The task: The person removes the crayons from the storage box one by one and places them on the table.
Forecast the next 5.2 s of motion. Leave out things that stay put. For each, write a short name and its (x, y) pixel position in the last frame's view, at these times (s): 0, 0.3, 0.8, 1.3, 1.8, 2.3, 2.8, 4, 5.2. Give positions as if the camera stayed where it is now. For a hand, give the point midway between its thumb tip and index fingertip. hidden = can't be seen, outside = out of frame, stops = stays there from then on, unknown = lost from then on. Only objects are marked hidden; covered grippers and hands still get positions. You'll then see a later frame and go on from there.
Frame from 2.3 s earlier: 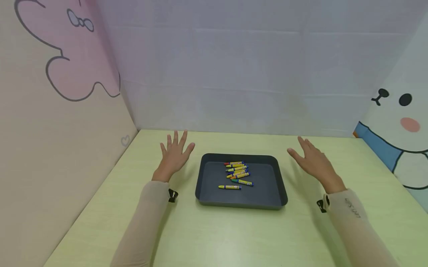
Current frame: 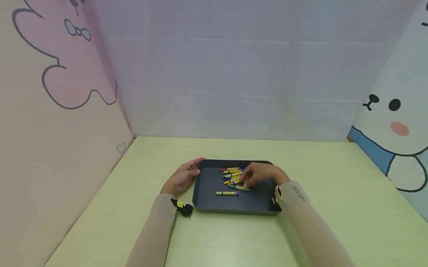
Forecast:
green-tipped crayon: (239, 188) (238, 188) (237, 188) (238, 187) (238, 187) (238, 187) (241, 183) (262, 166) (281, 160)
right hand: (241, 185) (241, 186) (242, 189) (242, 189) (243, 188) (243, 188) (245, 184) (266, 167) (285, 161)

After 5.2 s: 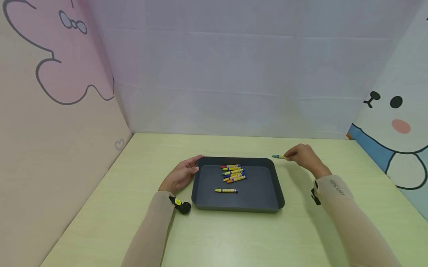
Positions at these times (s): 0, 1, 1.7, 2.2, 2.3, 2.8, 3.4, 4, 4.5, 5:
right hand: (285, 159) (287, 163) (287, 164) (287, 161) (287, 160) (278, 154) (261, 155) (246, 162) (241, 165) (238, 168)

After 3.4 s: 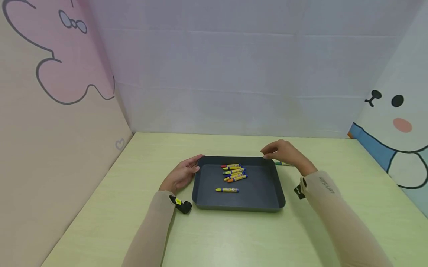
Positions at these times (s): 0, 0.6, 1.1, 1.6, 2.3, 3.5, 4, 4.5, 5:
lime-tipped crayon: (234, 171) (234, 171) (234, 171) (234, 171) (234, 171) (234, 171) (234, 171) (236, 166) (246, 161)
right hand: (262, 155) (247, 161) (242, 165) (239, 168) (239, 171) (239, 171) (239, 171) (241, 167) (251, 162)

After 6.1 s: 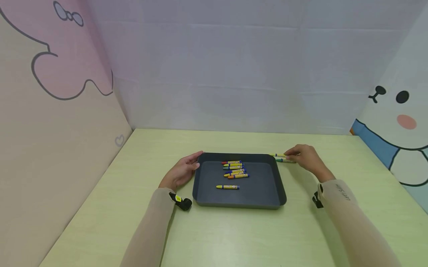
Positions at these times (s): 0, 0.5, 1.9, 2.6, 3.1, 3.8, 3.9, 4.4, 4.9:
lime-tipped crayon: (279, 155) (285, 160) (287, 164) stops
right hand: (285, 157) (290, 160) (292, 165) (291, 162) (282, 152) (259, 155) (256, 157) (246, 168) (243, 174)

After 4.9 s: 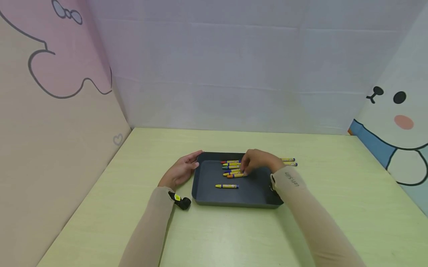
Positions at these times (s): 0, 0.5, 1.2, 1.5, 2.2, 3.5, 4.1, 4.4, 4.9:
orange-tipped crayon: (237, 176) (236, 176) (236, 176) (236, 177) (239, 176) (263, 157) (279, 156) (284, 157) (287, 163)
right hand: (242, 173) (242, 175) (241, 177) (241, 177) (244, 177) (269, 158) (283, 159) (290, 160) (291, 164)

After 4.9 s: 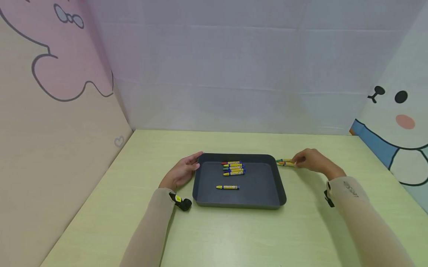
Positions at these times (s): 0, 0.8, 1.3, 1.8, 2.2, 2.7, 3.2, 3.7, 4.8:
right hand: (292, 165) (293, 168) (293, 167) (293, 166) (292, 167) (288, 162) (273, 157) (255, 161) (229, 179)

